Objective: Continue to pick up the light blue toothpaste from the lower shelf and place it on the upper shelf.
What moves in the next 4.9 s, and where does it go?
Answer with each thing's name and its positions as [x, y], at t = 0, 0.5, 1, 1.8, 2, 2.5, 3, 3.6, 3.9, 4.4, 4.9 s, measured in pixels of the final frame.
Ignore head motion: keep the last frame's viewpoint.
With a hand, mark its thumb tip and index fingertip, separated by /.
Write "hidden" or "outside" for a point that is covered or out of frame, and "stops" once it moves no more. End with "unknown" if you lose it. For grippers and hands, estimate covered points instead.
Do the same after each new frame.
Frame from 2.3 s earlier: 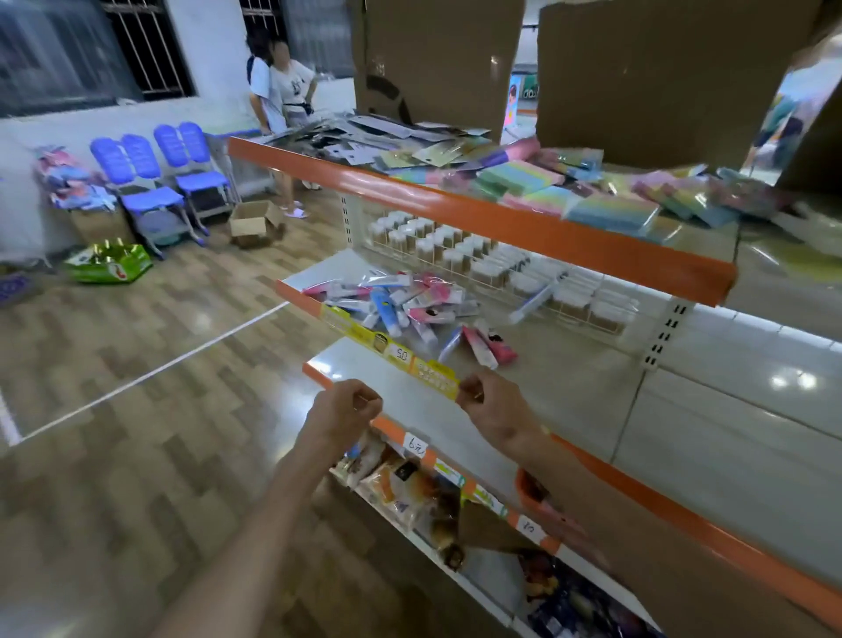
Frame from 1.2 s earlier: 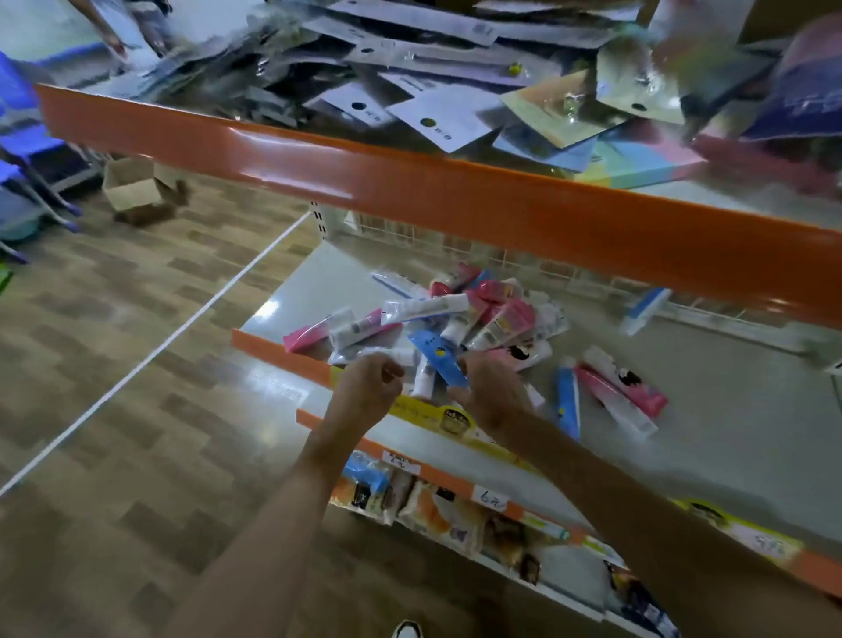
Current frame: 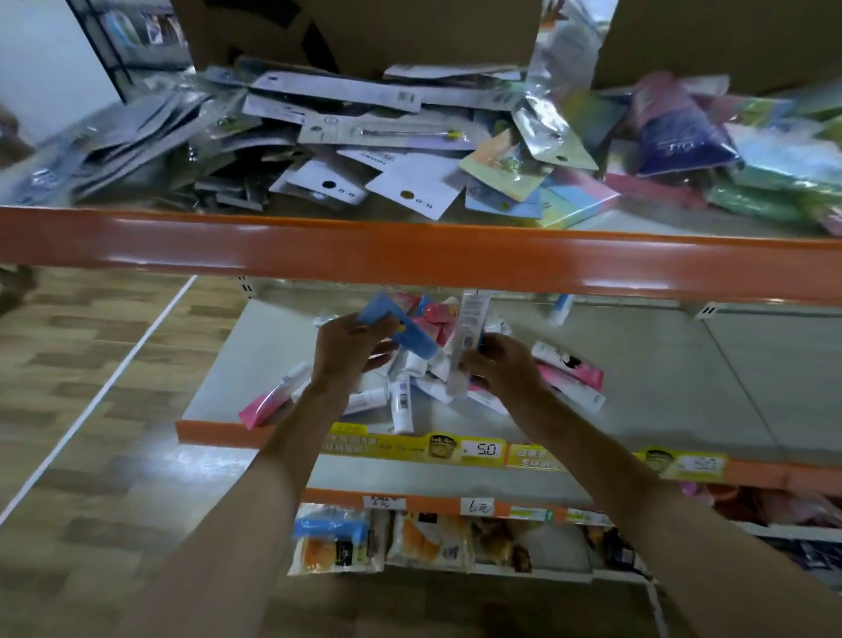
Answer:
light blue toothpaste tube: [401, 328] [654, 385] outside outside outside outside outside outside stops
light blue toothpaste tube: [466, 339] [728, 409] outside outside outside outside outside outside outside outside outside
left hand: [394, 319]/[390, 319] [653, 373]/[648, 378] outside outside outside outside outside outside outside outside outside
right hand: [463, 359]/[461, 351] [717, 416]/[730, 416] outside outside outside outside outside outside outside outside outside

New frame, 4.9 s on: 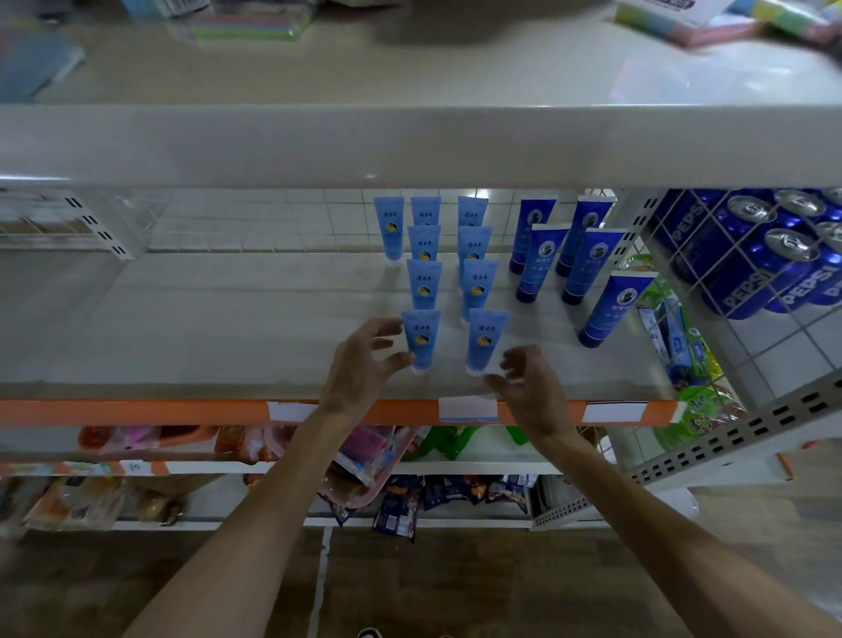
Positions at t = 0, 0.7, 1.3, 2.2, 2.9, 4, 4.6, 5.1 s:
light blue toothpaste tube: hidden hidden outside outside outside outside [145, 307] [254, 304]
light blue toothpaste tube: hidden hidden outside outside outside outside [148, 373] [312, 351]
left hand: [413, 356]/[401, 323] outside outside outside outside outside [115, 342]/[139, 322] [250, 335]/[250, 315]
right hand: [485, 376]/[501, 356] [24, 363]/[48, 349] outside outside outside outside [202, 366]/[178, 369] [338, 336]/[335, 344]

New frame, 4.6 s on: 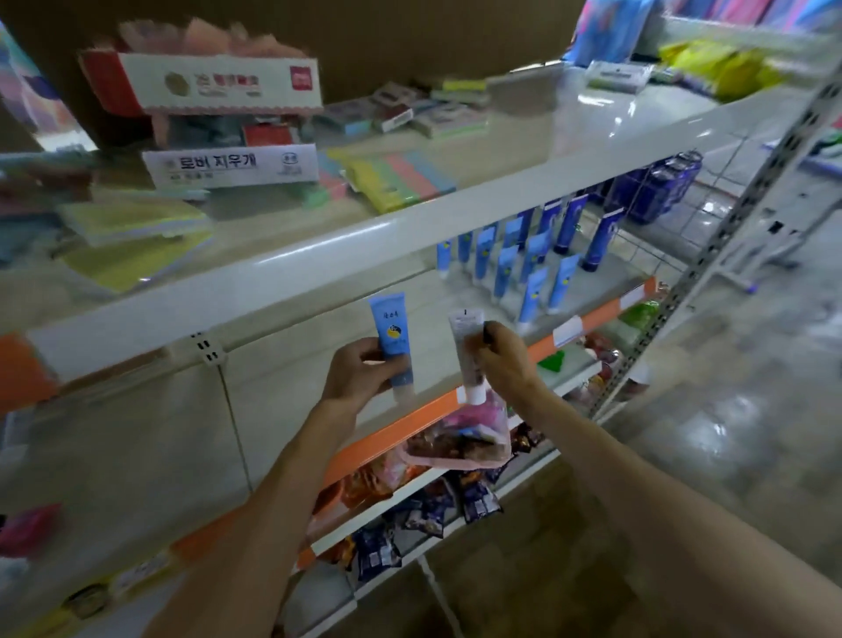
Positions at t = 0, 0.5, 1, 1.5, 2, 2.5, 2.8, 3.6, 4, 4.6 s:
light blue toothpaste tube: [392, 338] [439, 313] [407, 311] [411, 279] [411, 271] [408, 273] [409, 272] [411, 277] [443, 288] [482, 283]
light blue toothpaste tube: [468, 354] [519, 312] [484, 303] [458, 268] [464, 261] [458, 270] [453, 273] [458, 266] [460, 260] [460, 260]
left hand: [407, 361]/[400, 347] [461, 328]/[447, 318] [424, 323]/[414, 312] [421, 292]/[417, 284] [420, 283]/[415, 274] [419, 284]/[412, 278] [419, 283]/[411, 276] [423, 288]/[416, 278] [455, 301]/[450, 290] [487, 293]/[490, 281]
right hand: [476, 345]/[471, 350] [512, 303]/[515, 309] [473, 295]/[472, 294] [454, 264]/[450, 261] [459, 261]/[459, 262] [442, 277]/[449, 269] [444, 293]/[448, 279] [450, 291]/[464, 278] [468, 316]/[475, 303] [507, 332]/[503, 326]

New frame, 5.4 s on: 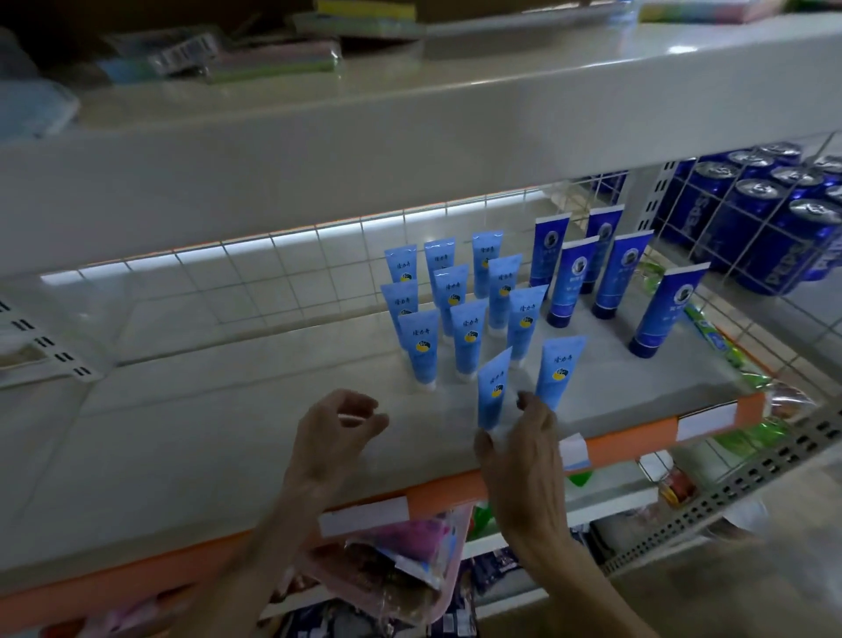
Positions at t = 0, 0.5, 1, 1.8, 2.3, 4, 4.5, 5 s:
left hand: [386, 418]/[375, 406] [429, 393]/[405, 363] [424, 384]/[417, 365] [383, 417]/[363, 378] outside outside outside outside
right hand: [477, 436]/[516, 394] [466, 419]/[488, 410] [467, 416]/[489, 410] [415, 477]/[432, 457] [29, 514]/[57, 477] outside unknown

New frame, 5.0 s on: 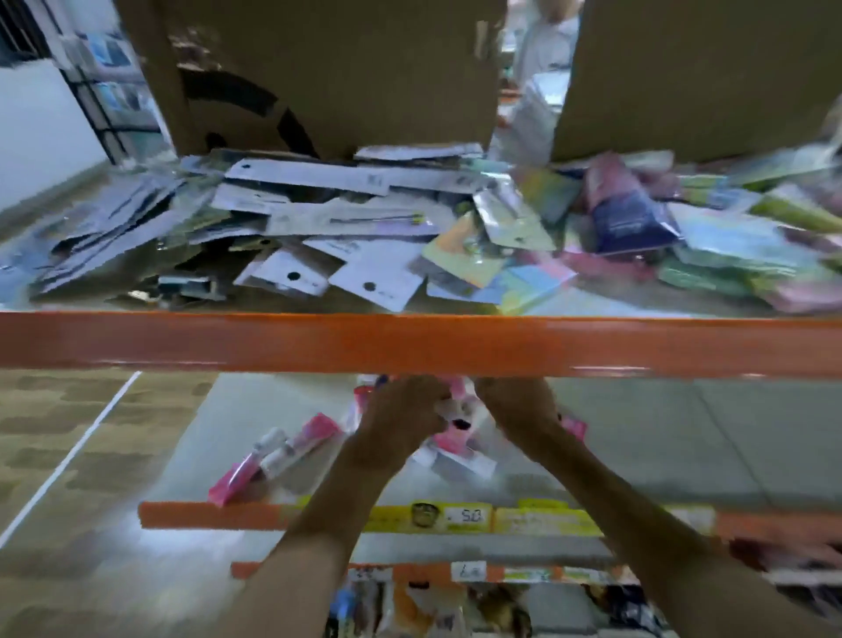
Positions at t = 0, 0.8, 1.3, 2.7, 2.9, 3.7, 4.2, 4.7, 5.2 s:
light blue toothpaste tube: [534, 519] outside outside outside outside outside outside outside outside
left hand: [450, 415]/[452, 399] outside outside outside outside outside outside outside outside
right hand: [482, 376]/[487, 394] outside outside outside outside outside outside outside outside

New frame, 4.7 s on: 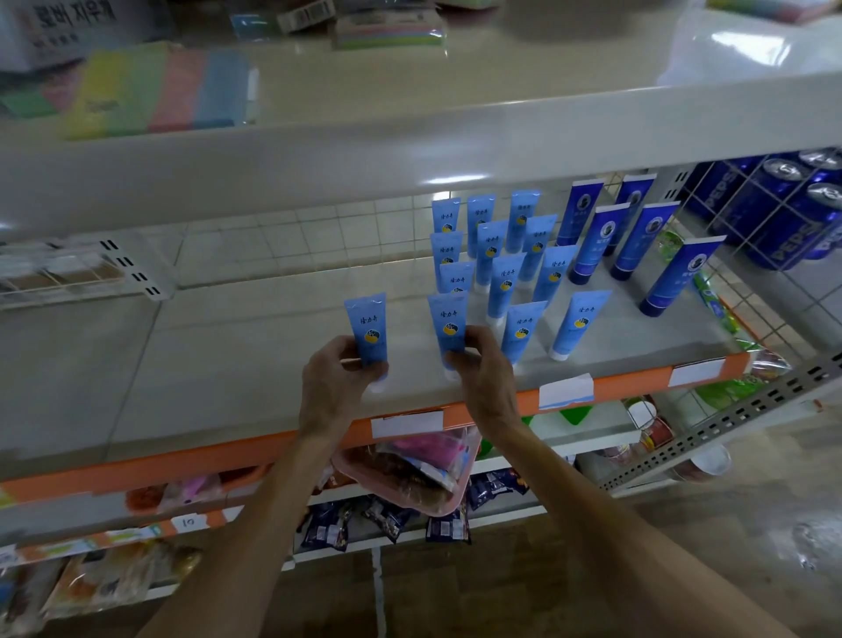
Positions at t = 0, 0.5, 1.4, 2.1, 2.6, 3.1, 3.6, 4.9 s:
light blue toothpaste tube: [370, 333] [375, 345] [363, 324] [371, 304] [373, 265] [390, 235] [390, 241] hidden
light blue toothpaste tube: [449, 328] [458, 340] [457, 341] [463, 339] [463, 339] [463, 339] [463, 339] hidden
left hand: [386, 363]/[373, 341] [390, 374]/[379, 354] [381, 356]/[368, 335] [387, 332]/[374, 315] [383, 289]/[373, 275] [400, 262]/[392, 247] [331, 311]/[315, 292] outside
right hand: [454, 352]/[456, 337] [459, 357]/[457, 345] [433, 365]/[468, 344] [447, 397]/[477, 362] [391, 345]/[389, 324] [386, 367]/[377, 354] [384, 370]/[376, 355] outside

